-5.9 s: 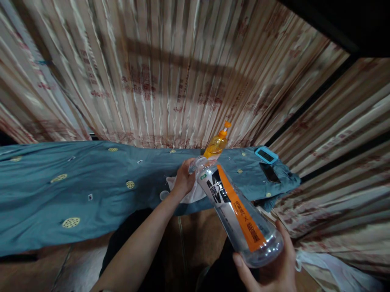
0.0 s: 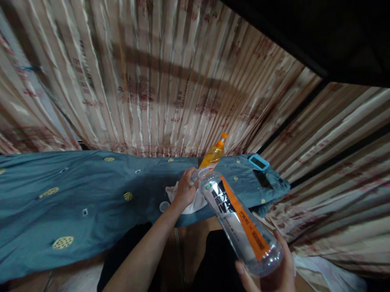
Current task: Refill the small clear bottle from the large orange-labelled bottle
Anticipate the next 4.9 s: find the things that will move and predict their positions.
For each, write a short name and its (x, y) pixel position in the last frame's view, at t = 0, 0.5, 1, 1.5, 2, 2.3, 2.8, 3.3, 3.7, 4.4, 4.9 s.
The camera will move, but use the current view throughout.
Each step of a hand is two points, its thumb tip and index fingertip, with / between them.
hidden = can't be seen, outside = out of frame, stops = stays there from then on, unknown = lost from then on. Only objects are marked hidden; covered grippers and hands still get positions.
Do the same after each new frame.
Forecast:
right hand: (238, 253)/(277, 234) (239, 254)/(277, 231) (240, 255)/(282, 233) (240, 256)/(283, 232) (239, 259)/(284, 234) (239, 257)/(283, 232) stops

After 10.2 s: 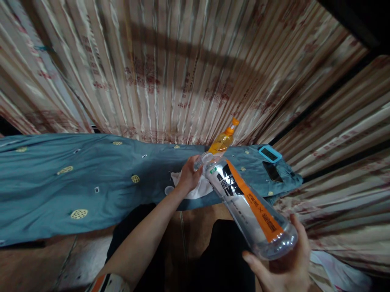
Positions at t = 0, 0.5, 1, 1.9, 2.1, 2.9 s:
right hand: (242, 244)/(295, 218) (242, 236)/(291, 219) (242, 234)/(289, 219) (239, 236)/(285, 216) (241, 239)/(285, 218) (246, 240)/(289, 224)

